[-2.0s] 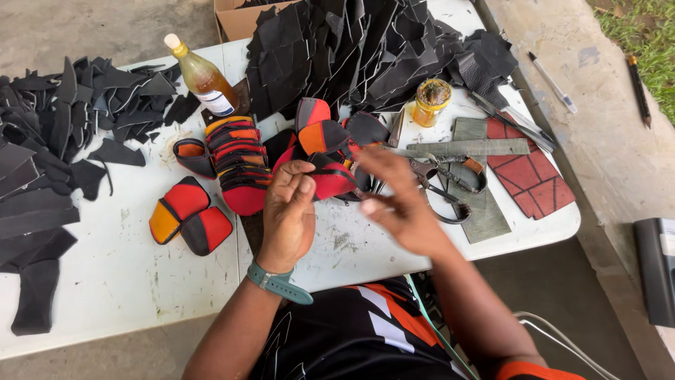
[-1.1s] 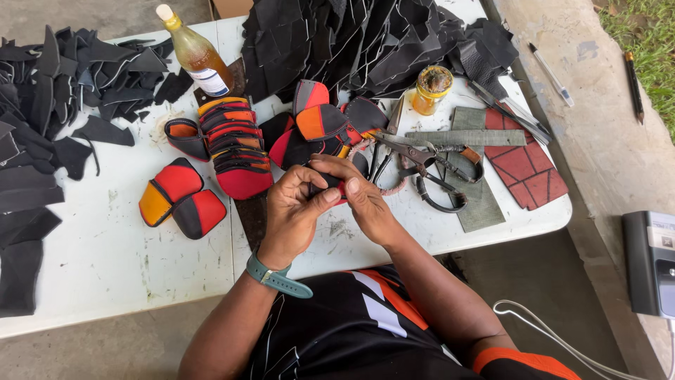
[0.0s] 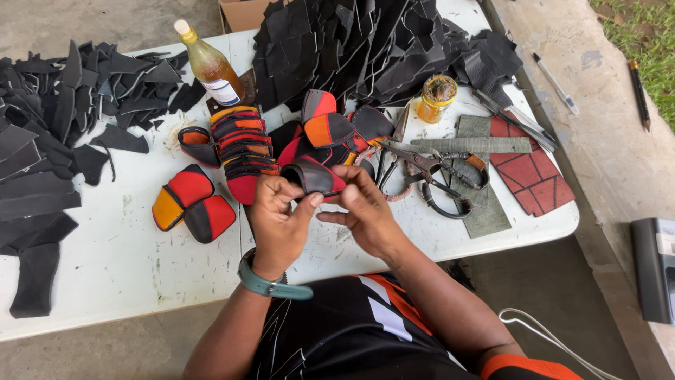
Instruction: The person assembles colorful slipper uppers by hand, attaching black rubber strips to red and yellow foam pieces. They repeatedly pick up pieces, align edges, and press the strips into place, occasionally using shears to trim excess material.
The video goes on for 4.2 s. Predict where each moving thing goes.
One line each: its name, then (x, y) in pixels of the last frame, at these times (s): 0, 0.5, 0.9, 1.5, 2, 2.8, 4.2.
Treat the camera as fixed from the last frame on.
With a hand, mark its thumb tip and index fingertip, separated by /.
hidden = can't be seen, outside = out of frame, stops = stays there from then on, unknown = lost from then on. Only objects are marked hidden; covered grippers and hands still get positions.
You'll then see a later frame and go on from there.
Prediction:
red and black slipper upper: (314, 177) (309, 198) (316, 207) (320, 228) (314, 219) (320, 218) (321, 211)
left hand: (318, 198)/(295, 189) (293, 211)/(312, 179) (277, 237)/(317, 182) (313, 266)/(327, 210) (283, 241)/(316, 195) (310, 245)/(325, 200) (319, 248)/(326, 227)
right hand: (353, 182)/(339, 165) (338, 209)/(332, 170) (363, 189)/(325, 173) (358, 190)/(317, 186) (369, 181)/(318, 186) (355, 190)/(320, 182) (344, 207)/(319, 180)

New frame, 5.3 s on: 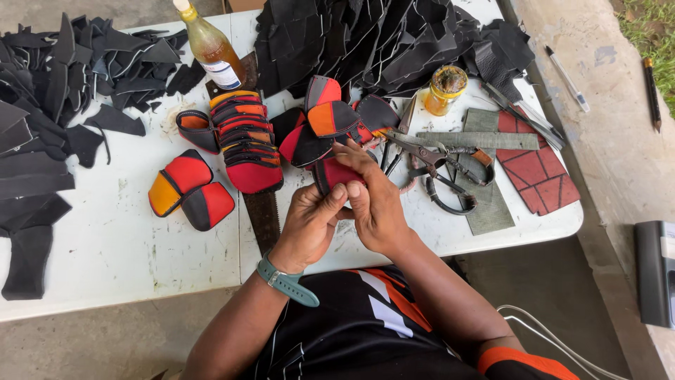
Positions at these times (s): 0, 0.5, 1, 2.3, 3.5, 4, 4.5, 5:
red and black slipper upper: (337, 177) (320, 193) (323, 192) (308, 206) (309, 207) (316, 206) (322, 205) (324, 201)
left hand: (337, 189)/(352, 183) (274, 175)/(314, 182) (312, 215)/(323, 208) (312, 225)/(314, 177) (311, 230)/(320, 182) (311, 228)/(318, 179) (315, 230)/(316, 185) (318, 236)/(318, 186)
right hand: (351, 179)/(341, 157) (330, 230)/(339, 163) (332, 228)/(343, 157) (329, 224)/(321, 216) (332, 224)/(328, 212) (332, 220)/(333, 213) (346, 221)/(333, 216) (343, 223)/(337, 213)

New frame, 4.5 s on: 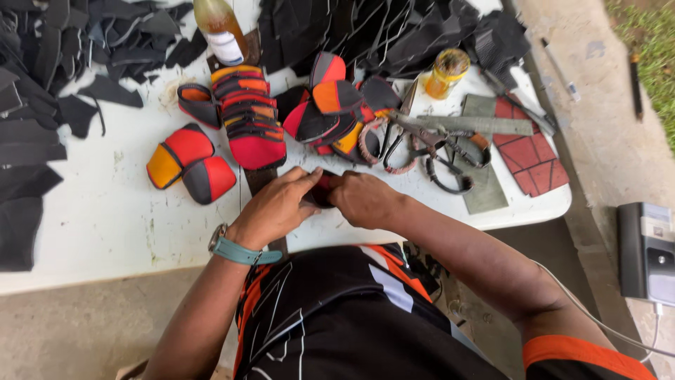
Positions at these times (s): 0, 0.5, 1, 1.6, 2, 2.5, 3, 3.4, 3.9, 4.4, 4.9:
red and black slipper upper: (324, 189) (327, 185) (339, 200) (309, 180) (311, 195) (315, 213) (315, 176) (316, 176) (302, 165) (192, 67) (179, 62)
black and red slipper upper with orange lining: (198, 104) (198, 104) (198, 104) (198, 104) (198, 104) (198, 104) (198, 104) (198, 104) (198, 104) (192, 109) (159, 96)
left hand: (318, 213)/(320, 168) (323, 218)/(324, 168) (321, 215)/(314, 196) (329, 205)/(320, 188) (328, 209)/(313, 171) (322, 231)/(319, 186) (326, 196)/(306, 161) (325, 189)/(308, 162) (291, 163)/(275, 145) (198, 125)/(167, 98) (165, 99)/(138, 75)
right hand: (347, 206)/(334, 202) (344, 208)/(338, 199) (353, 211)/(346, 169) (336, 211)/(319, 197) (324, 208)/(320, 197) (324, 231)/(321, 223) (323, 206)/(333, 164) (324, 194)/(331, 177) (296, 181)/(296, 143) (194, 75)/(188, 37) (169, 81)/(164, 46)

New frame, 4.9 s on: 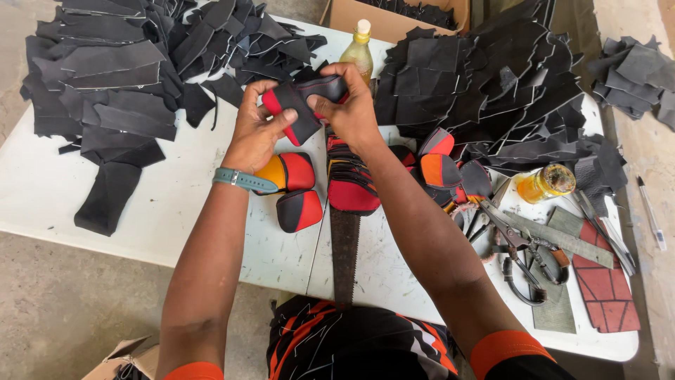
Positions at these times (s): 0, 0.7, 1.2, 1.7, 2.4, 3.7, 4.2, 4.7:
red and black slipper upper: (324, 92) (300, 134) (288, 133) stops
black and red slipper upper with orange lining: (290, 114) (279, 133) (265, 141) stops
yellow and black slipper upper: (351, 112) (351, 112) (350, 110) (385, 74) (418, 197) (456, 260) (418, 238) (418, 231)
bunch of thin black strips: (603, 232) (603, 232) (603, 232) (603, 232) (603, 232) (603, 232) (603, 232) (611, 212)
left hand: (297, 119)/(280, 90) (300, 131)/(272, 108) (366, 130)/(363, 107) (371, 123)/(367, 105) (419, 208)/(406, 158) (455, 293)/(439, 224) (417, 277)/(412, 221) (412, 266)/(409, 218)
right hand: (309, 106)/(319, 76) (383, 102)/(378, 91) (363, 110)/(362, 104) (418, 80)/(415, 75) (449, 238)/(448, 226) (487, 268)/(485, 248) (508, 258)/(517, 243) (623, 229)/(632, 218)

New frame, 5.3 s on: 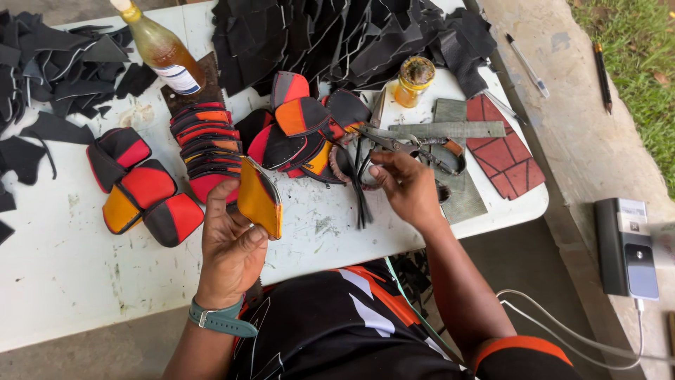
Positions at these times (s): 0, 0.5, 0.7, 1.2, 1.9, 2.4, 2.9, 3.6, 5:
yellow and black slipper upper: (259, 197) (305, 205) (300, 200) (303, 174) (296, 204) (298, 212) (295, 201) (296, 196) (295, 190)
bunch of thin black strips: (361, 188) (343, 165) (349, 150) stops
left hand: (260, 232)/(239, 181) (287, 232)/(275, 164) (288, 223)/(272, 150) (293, 208)/(282, 141) (282, 202)/(288, 145) (295, 228)/(310, 171) (290, 220)/(296, 166) (296, 216)/(297, 159) (299, 194)/(286, 162)
right hand: (373, 170)/(376, 157) (322, 216)/(308, 205) (312, 214)/(305, 194) (334, 199)/(323, 159) (321, 201)/(319, 186) (318, 226)/(321, 202) (317, 213)/(315, 178) (315, 212)/(317, 173) (317, 187)/(321, 165)

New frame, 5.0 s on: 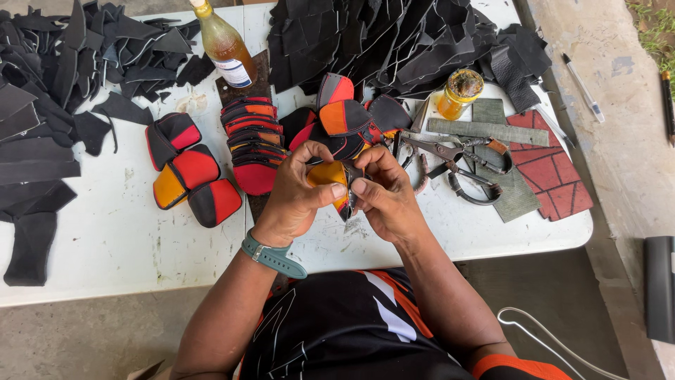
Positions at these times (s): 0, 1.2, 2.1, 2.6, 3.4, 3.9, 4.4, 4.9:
yellow and black slipper upper: (335, 185) (343, 220) (341, 204) (341, 196) (338, 189) (333, 202) (335, 207) (338, 211)
left hand: (339, 189)/(329, 158) (341, 223)/(342, 189) (339, 202)/(329, 172) (336, 181)/(330, 162) (339, 199)/(341, 175) (335, 218)/(340, 178) (338, 227)/(346, 190) (338, 234)/(346, 194)
right hand: (357, 184)/(361, 164) (362, 214)/(370, 191) (353, 207)/(366, 183) (355, 202)/(362, 171) (351, 200)/(358, 174) (350, 218)/(350, 190) (351, 227)/(351, 196) (363, 228)/(346, 187)

